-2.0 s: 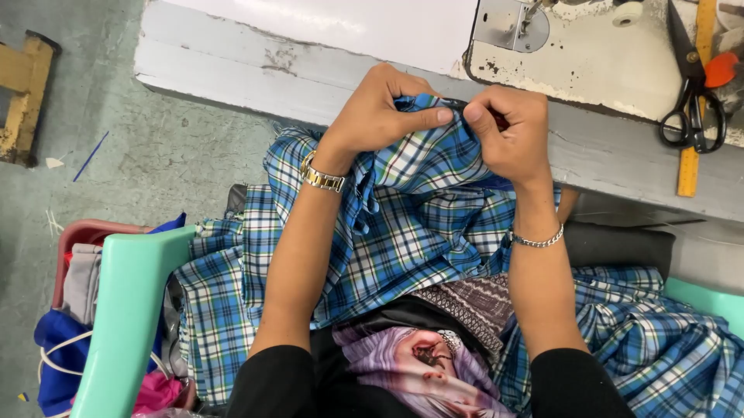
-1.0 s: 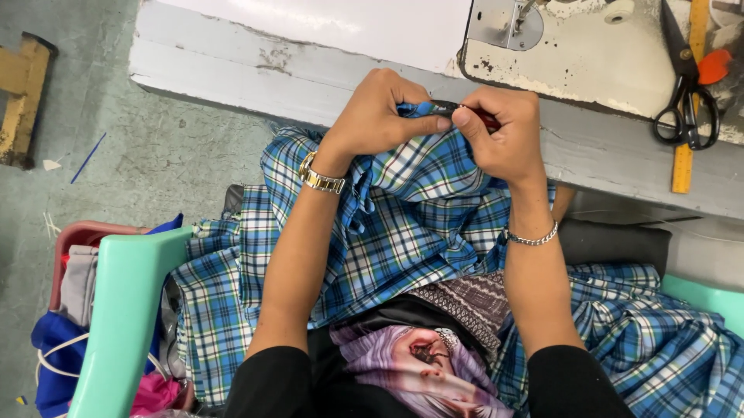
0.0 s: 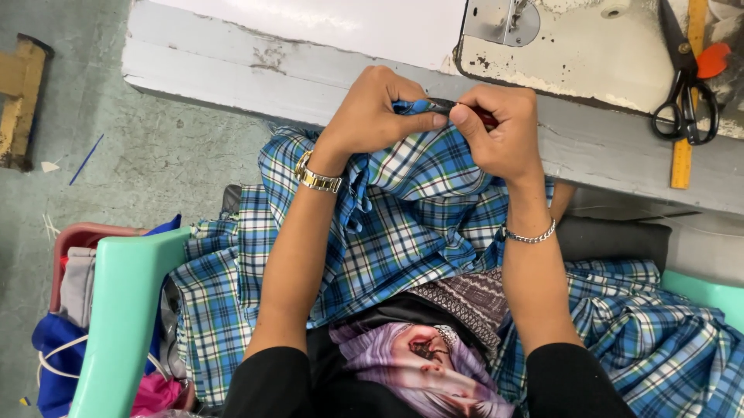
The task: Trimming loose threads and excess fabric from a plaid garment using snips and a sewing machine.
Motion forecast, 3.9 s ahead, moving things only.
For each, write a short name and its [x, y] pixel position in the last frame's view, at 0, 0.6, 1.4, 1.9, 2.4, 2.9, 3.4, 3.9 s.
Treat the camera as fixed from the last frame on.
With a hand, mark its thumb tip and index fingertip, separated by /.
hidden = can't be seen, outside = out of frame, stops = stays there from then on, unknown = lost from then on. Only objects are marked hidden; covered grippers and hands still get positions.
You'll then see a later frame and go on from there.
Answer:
blue plaid garment: [384, 212] [382, 213] [388, 214] [391, 214] [392, 212] [394, 212] [394, 215] [397, 221]
red thread snips: [471, 113] [469, 114] [468, 115] [468, 115] [522, 53] [489, 107] [509, 81] [589, 109]
left hand: [451, 117]/[391, 126] [453, 119]/[391, 126] [453, 122]/[394, 131] [445, 122]/[431, 131] [454, 111]/[447, 124] [447, 109]/[436, 125] [444, 122]/[430, 133] [430, 110]/[395, 131]
right hand: [452, 111]/[456, 128] [448, 110]/[456, 130] [447, 112]/[452, 130] [443, 102]/[454, 131] [545, 54]/[502, 77] [448, 123]/[454, 114] [490, 72]/[477, 89] [564, 115]/[571, 103]

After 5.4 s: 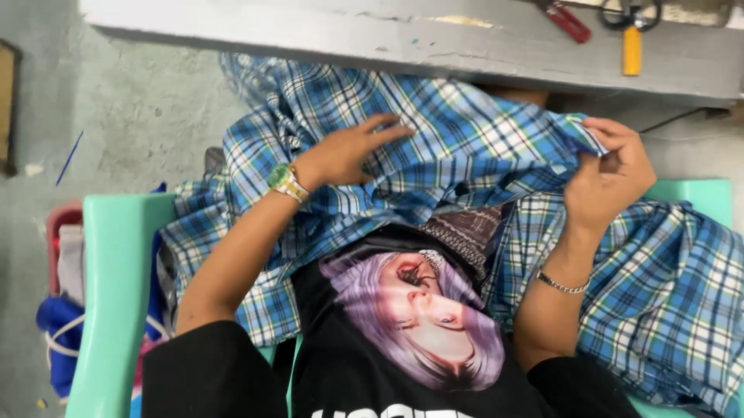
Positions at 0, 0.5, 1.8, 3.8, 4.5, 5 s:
blue plaid garment: [378, 157] [368, 158] [374, 161] hidden [400, 127] [369, 100]
left hand: [362, 178]/[413, 131] [362, 160]/[392, 146] [362, 168]/[393, 144] unknown
right hand: [593, 125]/[584, 135] outside outside [459, 57]/[484, 7] [603, 144]/[575, 148] [325, 195]/[334, 209]

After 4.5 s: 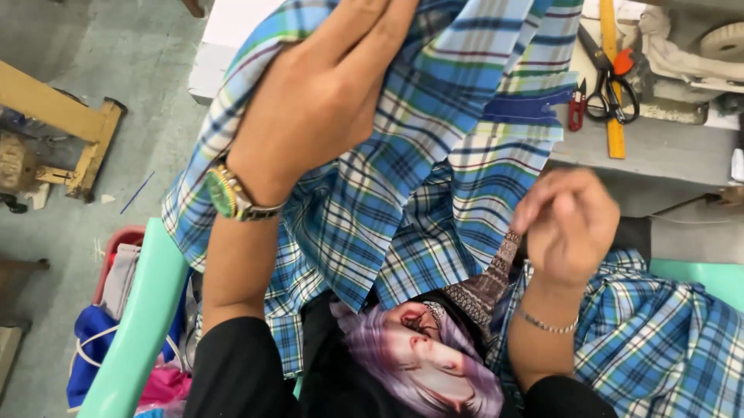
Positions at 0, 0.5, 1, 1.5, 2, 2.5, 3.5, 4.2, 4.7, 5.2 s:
blue plaid garment: [389, 163] [379, 151] [351, 182] [426, 252] [405, 243] [388, 241] [417, 265] [389, 225] [248, 196] [395, 199]
left hand: [367, 36]/outside outside [88, 104]/[76, 75] [441, 290]/[471, 193] [492, 194]/[437, 201] [470, 189]/[449, 222] [462, 224]/[454, 227] [293, 124]/[292, 129] unknown
right hand: [560, 194]/[543, 198] [339, 225]/[345, 239] [680, 152]/[648, 162] [601, 209]/[606, 226] [589, 184]/[617, 165] [509, 203]/[508, 210] [611, 351]/[631, 353] [503, 295]/[510, 248] [461, 140]/[439, 124] [678, 238]/[691, 222]

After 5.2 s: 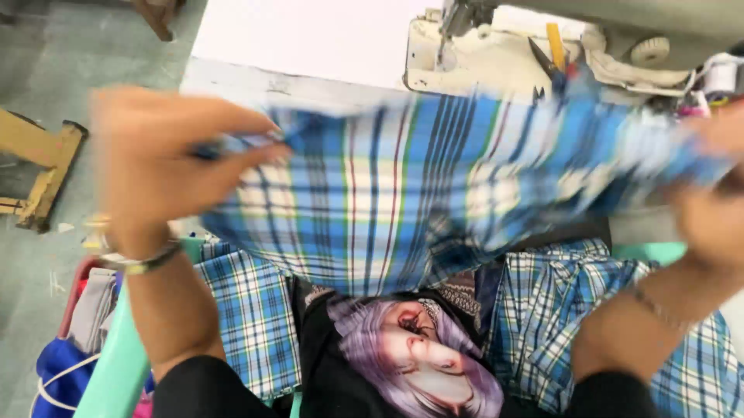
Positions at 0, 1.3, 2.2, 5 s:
blue plaid garment: [407, 186] [426, 212] [444, 214] [426, 50]
left hand: [290, 150]/[272, 139] [369, 203]/[347, 198] [441, 269]/[414, 227] outside
right hand: [640, 206]/[648, 193] [456, 255]/[467, 240] [487, 249]/[492, 256] unknown

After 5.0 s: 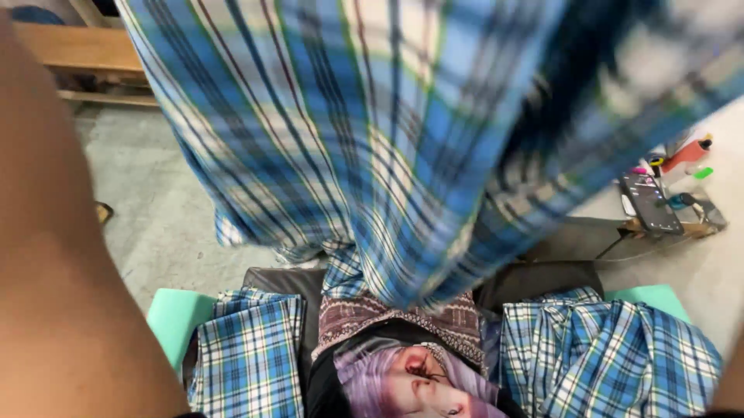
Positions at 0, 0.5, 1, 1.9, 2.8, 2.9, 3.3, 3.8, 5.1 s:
blue plaid garment: [401, 134] [406, 181] [411, 232] [407, 210] [469, 259] [497, 290] [425, 271] [414, 221] [407, 190]

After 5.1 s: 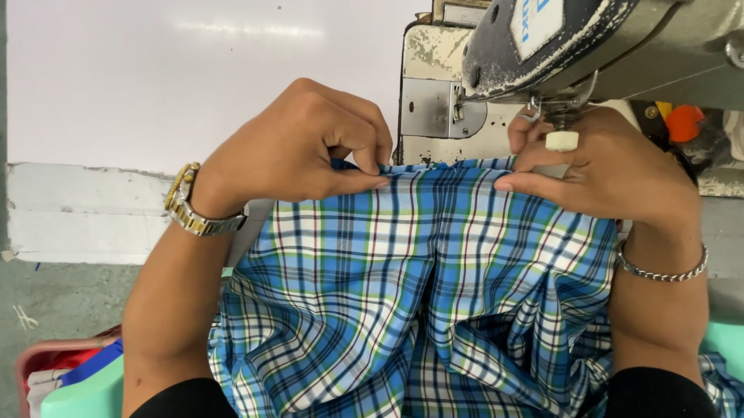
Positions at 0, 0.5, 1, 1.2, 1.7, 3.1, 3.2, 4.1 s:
blue plaid garment: [418, 296] [416, 300] [418, 297] [417, 297] [415, 308] stops
left hand: [390, 186]/[367, 186] [394, 190]/[362, 190] [393, 185]/[359, 193] [394, 189]/[369, 193] [447, 224]/[432, 172] [453, 207]/[457, 182] [452, 206]/[453, 184] [451, 204]/[447, 197]
right hand: [507, 188]/[535, 183] [525, 215]/[551, 212] [507, 213]/[490, 171] [493, 209]/[486, 175] [475, 202]/[484, 190] [469, 211]/[483, 199] [469, 212]/[484, 201] [470, 212]/[496, 203]

